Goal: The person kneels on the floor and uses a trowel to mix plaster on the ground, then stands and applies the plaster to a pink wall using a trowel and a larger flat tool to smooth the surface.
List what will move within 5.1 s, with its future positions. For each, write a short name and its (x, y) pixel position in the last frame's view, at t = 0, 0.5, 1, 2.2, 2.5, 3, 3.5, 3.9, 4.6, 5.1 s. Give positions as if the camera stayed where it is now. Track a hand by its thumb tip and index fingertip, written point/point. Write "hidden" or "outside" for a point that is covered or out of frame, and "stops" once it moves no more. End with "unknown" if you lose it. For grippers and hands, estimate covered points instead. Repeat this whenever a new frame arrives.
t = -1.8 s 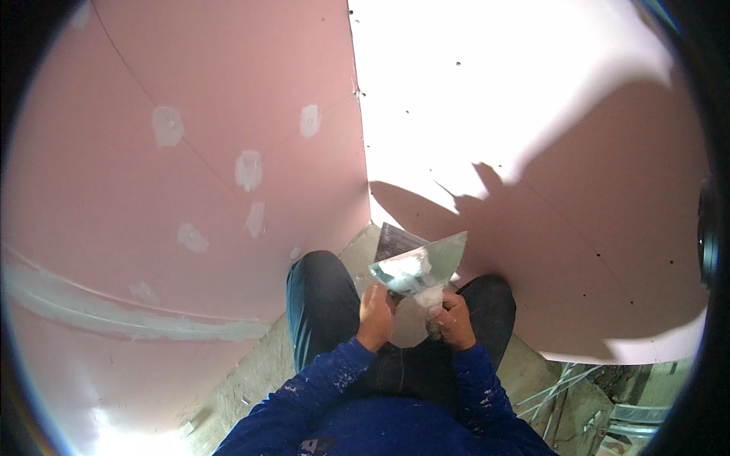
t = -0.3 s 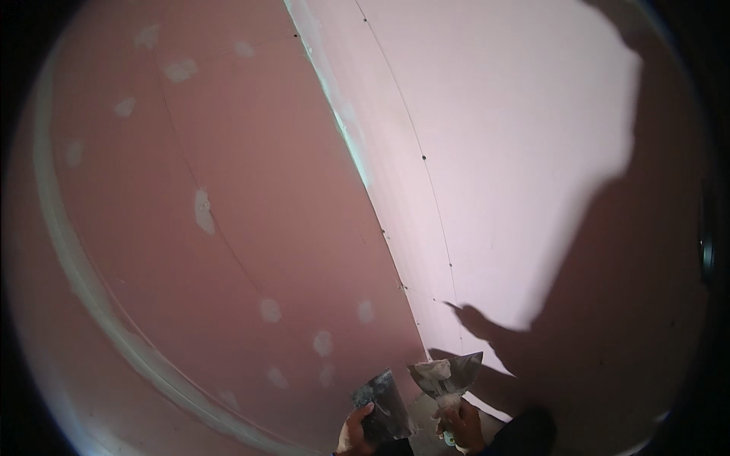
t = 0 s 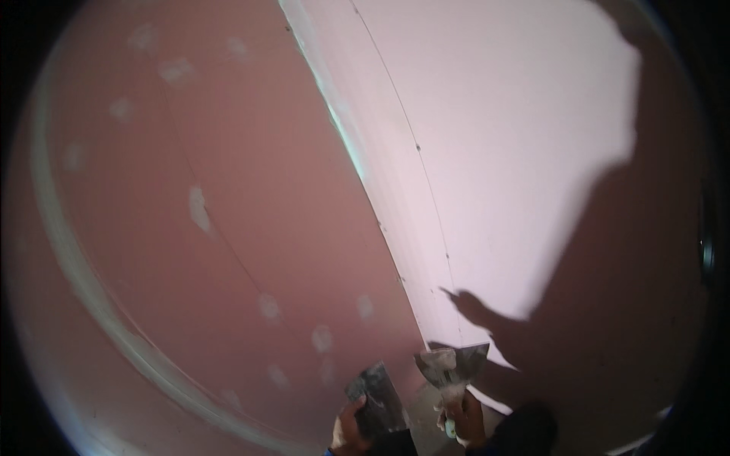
dark rectangular steel scraper: (378, 401) (399, 387) (398, 382) (383, 217) (372, 220) (358, 210) (366, 198) (371, 202) (349, 175) (349, 165)
wide putty knife with handle: (452, 374) (459, 377) (430, 384) (458, 364) stops
left hand: (360, 396)/(370, 392) (385, 388)/(391, 373) (387, 383)/(390, 365) (400, 241)/(382, 223) (382, 240)/(376, 235) (371, 231)/(366, 228) (380, 218)/(371, 210) (382, 219)/(373, 211) (365, 192)/(356, 192) (358, 183)/(353, 185)
right hand: (449, 400)/(443, 397) (442, 405)/(453, 391) (437, 411)/(445, 386) (448, 393)/(455, 378) stops

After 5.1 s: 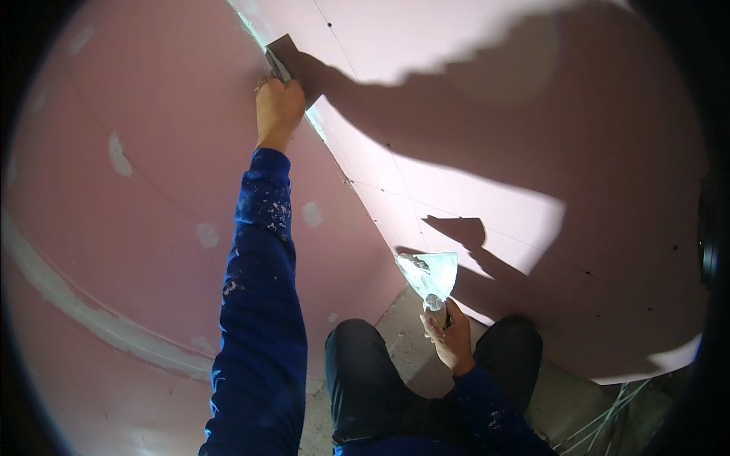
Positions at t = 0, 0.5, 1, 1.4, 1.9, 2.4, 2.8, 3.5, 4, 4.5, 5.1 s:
dark rectangular steel scraper: (278, 67) (323, 172) (321, 152) (319, 172) (356, 200) (350, 195) (353, 193) (374, 220) (346, 177) (375, 288) (426, 328)
wide putty knife with handle: (432, 280) (433, 280) (438, 276) (438, 280) (439, 278) (438, 278) (439, 278) (438, 278) (438, 279) (451, 273) (405, 286)
left hand: (290, 86)/(286, 89) (334, 189)/(327, 176) (337, 167)/(314, 150) (338, 193)/(323, 175) (360, 219)/(349, 202) (364, 215)/(346, 200) (370, 210)/(348, 193) (380, 233)/(366, 211) (359, 194)/(338, 176) (375, 291)/(378, 286) (408, 326)/(426, 316)
right hand: (423, 315)/(428, 303) (423, 315)/(429, 303) (426, 313)/(432, 304) (423, 315)/(431, 304) (426, 313)/(433, 300) (425, 314)/(432, 301) (425, 315)/(432, 303) (424, 314)/(430, 305) (425, 314)/(432, 305) (441, 308)/(442, 303) (434, 323)/(431, 314)

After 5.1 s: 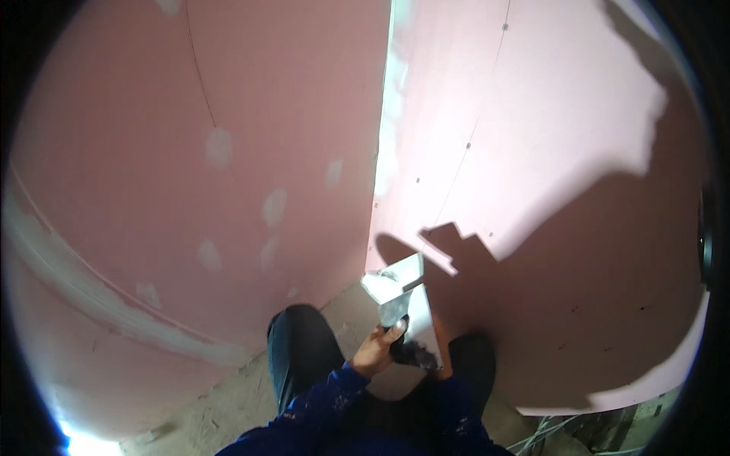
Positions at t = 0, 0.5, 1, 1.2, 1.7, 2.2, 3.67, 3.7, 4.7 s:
dark rectangular steel scraper: (412, 328) (431, 305) (502, 300) (516, 299) (448, 327) (507, 297) (441, 81) (440, 91) (409, 216)
wide putty knife with handle: (395, 282) (408, 258) (362, 251) (338, 265) (413, 301) (391, 288) (420, 304) (420, 303) (411, 302)
left hand: (399, 323)/(409, 317) (415, 306)/(427, 306) (345, 295)/(336, 259) (343, 305)/(300, 238) (392, 330)/(394, 294) (385, 315)/(383, 287) (391, 333)/(394, 295) (391, 334)/(394, 296) (380, 330)/(393, 293)
right hand: (416, 325)/(413, 316) (414, 343)/(415, 332) (507, 327)/(511, 315) (528, 326)/(536, 305) (456, 348)/(456, 326) (512, 300)/(515, 285) (441, 96)/(431, 59) (437, 113)/(427, 74) (402, 230)/(403, 198)

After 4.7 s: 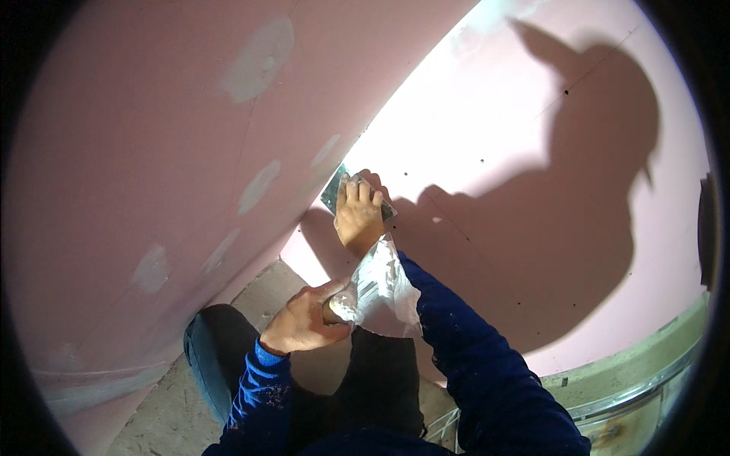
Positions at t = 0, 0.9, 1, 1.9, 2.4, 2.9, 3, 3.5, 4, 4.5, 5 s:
dark rectangular steel scraper: (354, 196) (408, 314) (394, 301) (429, 333) (448, 355) (439, 344) (422, 338) (407, 327) (411, 367) (384, 345) (399, 339)
wide putty knife with handle: (376, 296) (358, 287) (357, 286) (352, 338) (370, 337) (353, 318) (352, 324) (371, 347) (338, 346) (343, 353) (329, 314)
left hand: (346, 330)/(352, 287) (341, 317)/(337, 278) (341, 318)/(338, 278) (353, 373)/(326, 340) (369, 368)/(343, 333) (345, 361)/(326, 322) (341, 364)/(324, 323) (347, 384)/(362, 349) (345, 394)/(332, 366) (338, 393)/(324, 365) (326, 357)/(311, 330)
right hand: (342, 211)/(350, 176) (393, 325)/(391, 301) (393, 325)/(386, 301) (442, 347)/(432, 328) (454, 372)/(453, 344) (451, 342)/(439, 333) (438, 334)/(426, 328) (425, 323)/(412, 313) (414, 378)/(425, 374) (382, 361)/(382, 341) (421, 329)/(405, 306)

